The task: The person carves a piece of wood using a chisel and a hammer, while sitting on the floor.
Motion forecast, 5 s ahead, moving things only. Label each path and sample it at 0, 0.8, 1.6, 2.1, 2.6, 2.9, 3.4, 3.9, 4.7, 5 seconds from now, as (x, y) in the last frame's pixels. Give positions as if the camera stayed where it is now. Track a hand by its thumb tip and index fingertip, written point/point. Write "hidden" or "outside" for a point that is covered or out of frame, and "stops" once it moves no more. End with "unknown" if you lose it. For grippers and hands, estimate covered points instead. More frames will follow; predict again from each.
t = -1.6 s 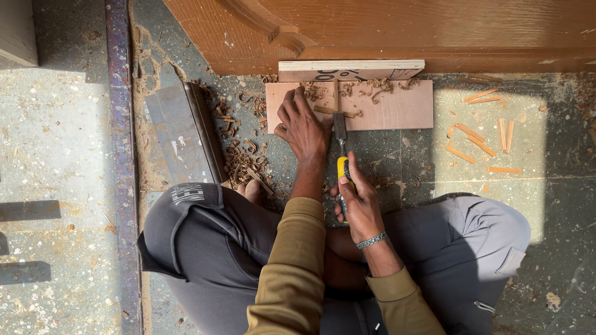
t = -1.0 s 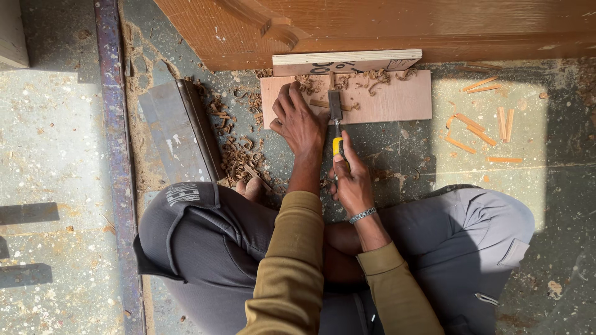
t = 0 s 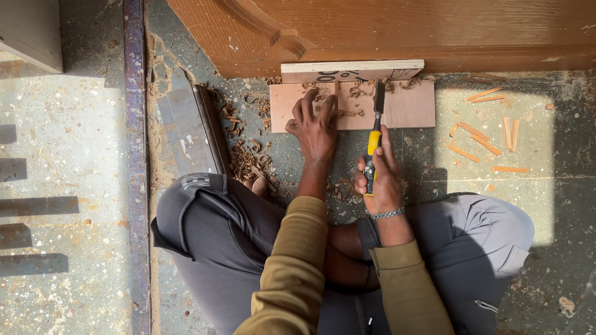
yellow-handled chisel: (374, 138) (355, 161) (345, 159) (352, 157) (350, 154) (344, 140) (347, 138) (377, 130) (373, 148) (357, 160)
left hand: (340, 113)/(329, 96) (340, 121)/(316, 99) (335, 120)/(307, 91) (339, 121)/(308, 90) (335, 120)/(307, 88) (334, 120)/(307, 89) (335, 120)/(307, 88) (334, 120)/(321, 91) (342, 119)/(317, 101) (340, 120)/(310, 90)
right hand: (380, 149)/(383, 128) (356, 172)/(361, 149) (344, 164)/(349, 141) (354, 171)/(357, 148) (351, 168)/(356, 146) (346, 155)/(353, 133) (347, 145)/(351, 124) (387, 140)/(382, 122) (374, 161)/(374, 141) (358, 173)/(362, 149)

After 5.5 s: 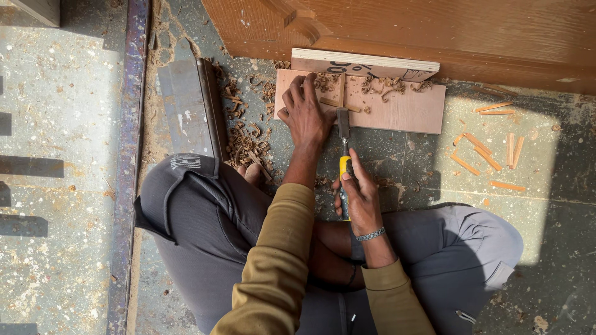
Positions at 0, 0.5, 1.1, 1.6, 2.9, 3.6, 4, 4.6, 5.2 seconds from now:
yellow-handled chisel: (346, 161) (333, 157) (338, 158) (355, 136) (339, 146) (341, 122) (355, 126) (349, 159) (342, 140)
right hand: (343, 175)/(352, 149) (326, 168)/(343, 141) (332, 171)/(345, 145) (352, 142)/(364, 119) (339, 149)/(347, 126) (339, 132)/(348, 108) (360, 126)/(360, 107) (346, 165)/(353, 140) (340, 148)/(348, 124)

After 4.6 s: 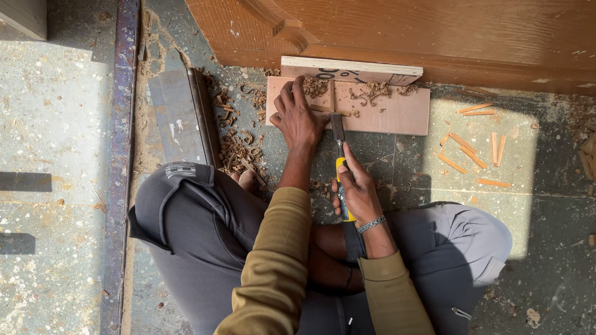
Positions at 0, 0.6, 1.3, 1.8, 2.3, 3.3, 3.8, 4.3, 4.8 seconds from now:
yellow-handled chisel: (342, 163) (334, 144) (334, 129) (372, 158) (363, 157) (329, 155) (333, 136) (333, 145) (336, 127)
left hand: (329, 119)/(300, 78) (323, 119)/(299, 78) (327, 121)/(304, 78) (325, 106)/(318, 99) (336, 120)/(313, 103) (326, 120)/(301, 83) stops
right hand: (339, 168)/(345, 144) (332, 152)/(339, 129) (334, 132)/(339, 111) (374, 159)/(382, 138) (361, 165)/(369, 139) (325, 154)/(336, 131) (329, 145)/(337, 123) (329, 141)/(336, 119) (336, 131)/(341, 111)

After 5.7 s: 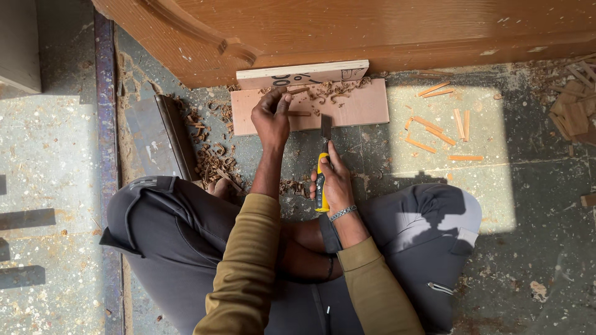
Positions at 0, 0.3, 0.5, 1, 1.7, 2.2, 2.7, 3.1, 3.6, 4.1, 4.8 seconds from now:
yellow-handled chisel: (324, 161) (325, 156) (323, 155) (323, 154) (319, 151) (317, 151) (313, 154) (318, 154) (318, 156) (322, 153) (322, 152)
thin wooden strip: (296, 91) (305, 92) (321, 93) (327, 95) (401, 101) (427, 95) stops
thin wooden strip: (467, 125) (467, 125) (467, 125) (467, 125) (467, 125) (467, 125) (467, 125) (435, 116) (381, 101) (303, 84) (296, 90)
left hand: (289, 97)/(284, 89) (301, 92)/(302, 80) (306, 95)/(306, 79) (305, 94)/(305, 81) (380, 104)/(379, 92) (407, 135)/(412, 130) (440, 134)/(452, 119) (462, 141)/(460, 140) (375, 93)/(381, 69) (294, 82)/(295, 53) (289, 83)/(292, 67)
right hand: (321, 159)/(329, 141) (323, 155)/(330, 137) (320, 154)/(327, 136) (319, 154)/(328, 135) (324, 150)/(322, 133) (316, 154)/(320, 139) (311, 155)/(316, 138) (314, 152)/(320, 134) (317, 145)/(319, 130) (318, 153)/(325, 135) (319, 153)/(325, 134)

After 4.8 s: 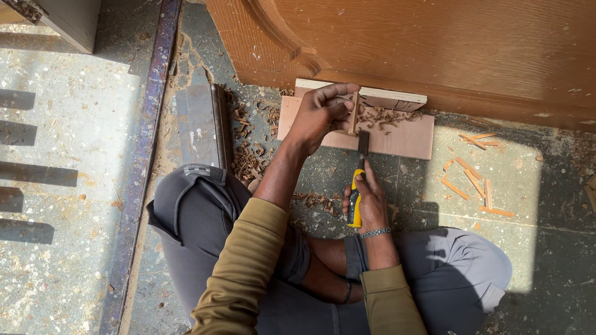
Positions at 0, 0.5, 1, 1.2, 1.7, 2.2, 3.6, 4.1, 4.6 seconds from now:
thin wooden strip: (354, 112) (352, 110) (351, 111) (353, 113) (356, 116) (361, 114) (346, 123) (336, 122) (340, 116)
left hand: (350, 105)/(356, 89) (348, 102)/(355, 83) (349, 102)/(356, 83) (350, 104)/(355, 85) (353, 106)/(355, 89) (350, 104)/(355, 91) (338, 136)/(343, 129) (329, 132)/(330, 129) (341, 136)/(326, 125)

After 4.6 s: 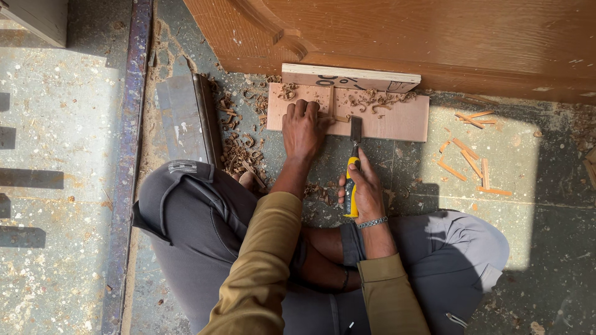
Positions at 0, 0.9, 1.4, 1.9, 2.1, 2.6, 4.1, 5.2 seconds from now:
yellow-handled chisel: (354, 164) (336, 169) (330, 163) (327, 161) (331, 163) (327, 150) (364, 144) (332, 167)
left hand: (333, 122)/(317, 111) (328, 125)/(312, 93) (326, 124)/(311, 93) (327, 122)/(311, 93) (327, 123)/(310, 94) (325, 119)/(310, 90) (329, 123)/(319, 96) (328, 128)/(305, 90)
right hand: (350, 166)/(358, 147) (331, 176)/(342, 149) (324, 170)/(336, 145) (323, 166)/(337, 141) (325, 163)/(339, 138) (323, 157)/(337, 131) (364, 143)/(374, 124) (327, 171)/(338, 145)

